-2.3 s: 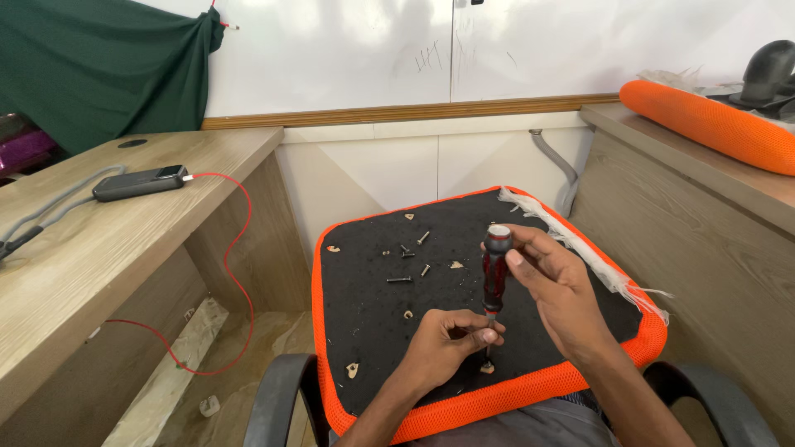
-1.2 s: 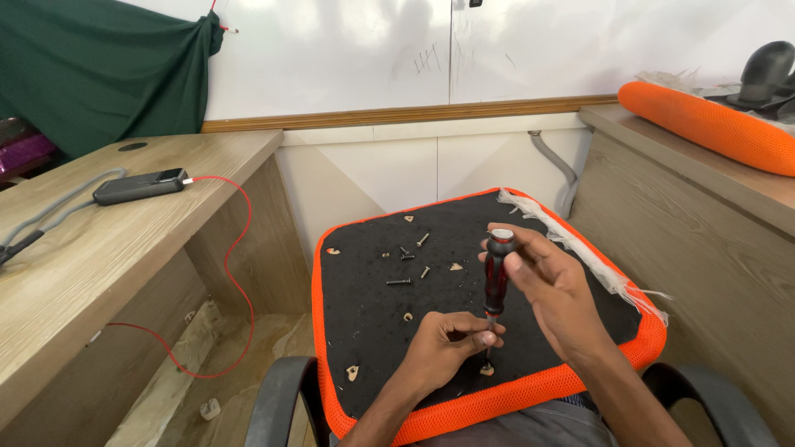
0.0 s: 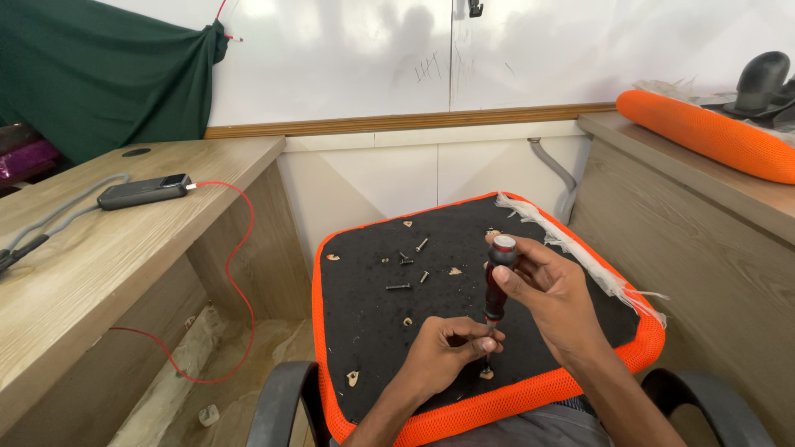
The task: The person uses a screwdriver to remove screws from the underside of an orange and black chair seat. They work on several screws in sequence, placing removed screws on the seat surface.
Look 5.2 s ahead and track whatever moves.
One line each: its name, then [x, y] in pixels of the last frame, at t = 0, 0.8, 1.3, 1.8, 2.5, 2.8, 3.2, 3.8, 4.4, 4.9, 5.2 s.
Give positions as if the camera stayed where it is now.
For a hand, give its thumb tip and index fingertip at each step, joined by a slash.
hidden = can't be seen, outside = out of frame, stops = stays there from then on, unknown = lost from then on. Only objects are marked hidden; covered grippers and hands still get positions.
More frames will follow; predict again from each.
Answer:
right hand: [501, 271]/[495, 240] [507, 267]/[496, 238] [509, 267]/[492, 237] [499, 270]/[495, 240] [503, 265]/[496, 236] [511, 263]/[497, 236] [512, 261]/[499, 234] [516, 257]/[503, 233] [498, 267]/[493, 235] [504, 269]/[493, 236] [496, 273]/[490, 238]

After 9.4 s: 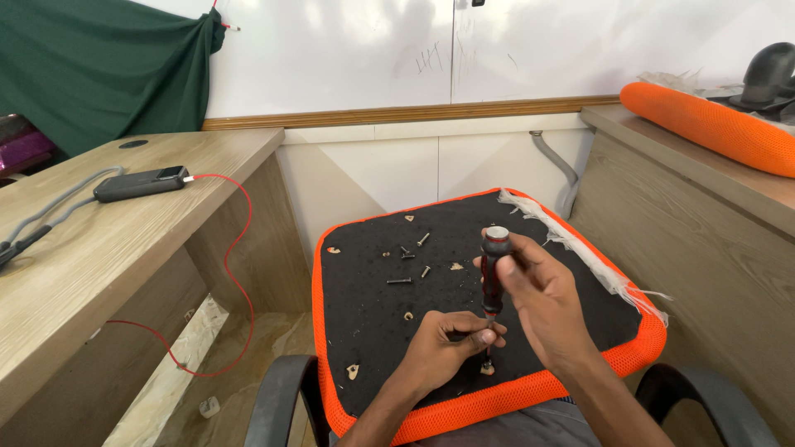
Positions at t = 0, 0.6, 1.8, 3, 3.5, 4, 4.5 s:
right hand: [506, 261]/[491, 237] [512, 260]/[490, 234] [512, 258]/[500, 233] [514, 254]/[505, 234] [513, 259]/[488, 233] [501, 264]/[488, 239] [492, 269]/[487, 236]

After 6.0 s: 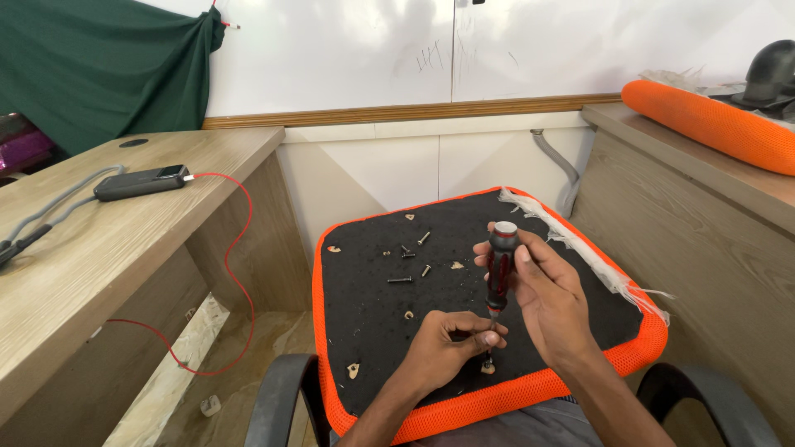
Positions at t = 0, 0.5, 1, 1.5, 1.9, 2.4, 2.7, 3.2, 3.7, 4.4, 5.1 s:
red and black screwdriver: [497, 292] [496, 291] [500, 295] [507, 299] [511, 302] [516, 305] [524, 307] [529, 301] [519, 298] [511, 294] [505, 292]
left hand: [496, 335]/[503, 334] [496, 334]/[503, 333] [496, 338]/[503, 335] [500, 344]/[505, 338] [501, 347]/[507, 340] [504, 348]/[508, 342] [504, 349]/[510, 342] [503, 348]/[509, 343] [502, 348]/[508, 345] [499, 342]/[505, 340] [498, 342]/[505, 337]
right hand: [519, 252]/[495, 231] [529, 245]/[505, 222] [507, 246]/[502, 214] [503, 266]/[511, 239] [510, 257]/[509, 239] [509, 266]/[519, 260] [514, 268]/[534, 252] [533, 283]/[537, 250] [535, 280]/[514, 259] [533, 266]/[518, 238] [518, 265]/[505, 230]

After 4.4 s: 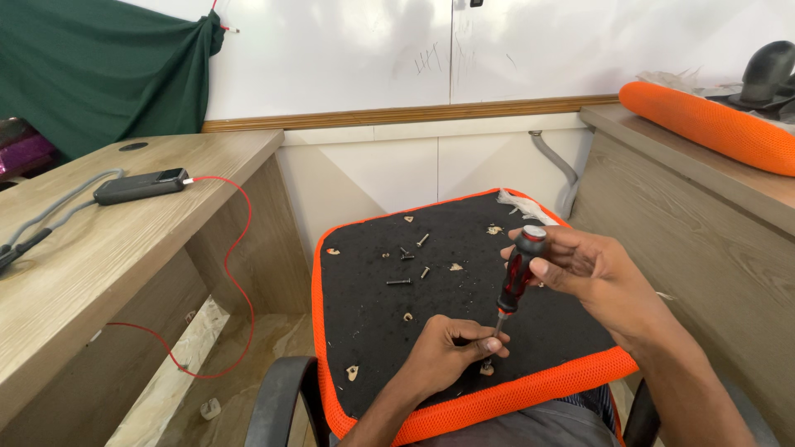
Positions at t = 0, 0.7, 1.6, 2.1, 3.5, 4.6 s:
right hand: [532, 267]/[517, 239] [517, 265]/[504, 231] [513, 261]/[500, 234] [510, 260]/[507, 229] [506, 264]/[497, 229] [518, 253]/[501, 227]

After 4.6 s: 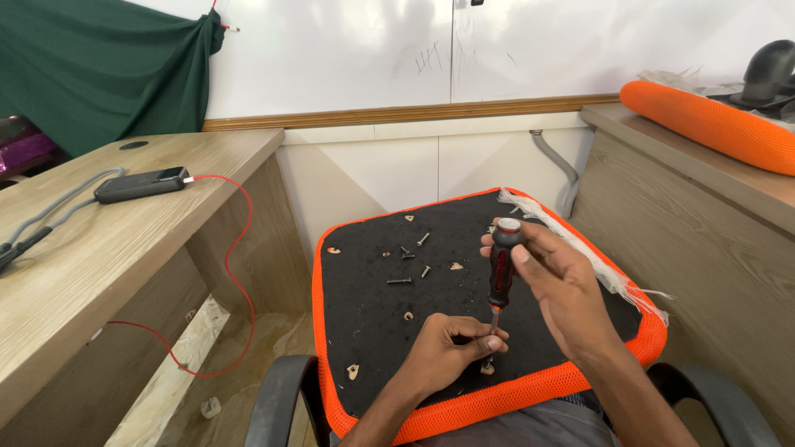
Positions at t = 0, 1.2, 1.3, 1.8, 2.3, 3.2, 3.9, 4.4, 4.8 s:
red and black screwdriver: [499, 289] [543, 266] [549, 262] [525, 289] [516, 297] [573, 249] [544, 271] [531, 311] [549, 276]
orange and black chair seat: [472, 303] [472, 303] [472, 303] [472, 303] [476, 302] [476, 291] [460, 281] [444, 291] [449, 289]
dark metal screw: [488, 360] [481, 333] [471, 321] [432, 308] [382, 265] stops
left hand: [498, 343]/[503, 342] [485, 340]/[482, 323] [476, 327]/[471, 314] [424, 312]/[427, 299] [449, 405]/[405, 305] [398, 415]/[404, 303] [335, 354]/[362, 287] [379, 324]/[360, 293] [407, 328]/[379, 296]
right hand: [519, 253]/[502, 226] [565, 231]/[570, 198] [579, 223]/[590, 202] [549, 265]/[566, 257] [536, 314]/[548, 294] [581, 255]/[589, 271] [555, 280]/[572, 304] [556, 322]/[557, 331] [565, 289]/[574, 280]

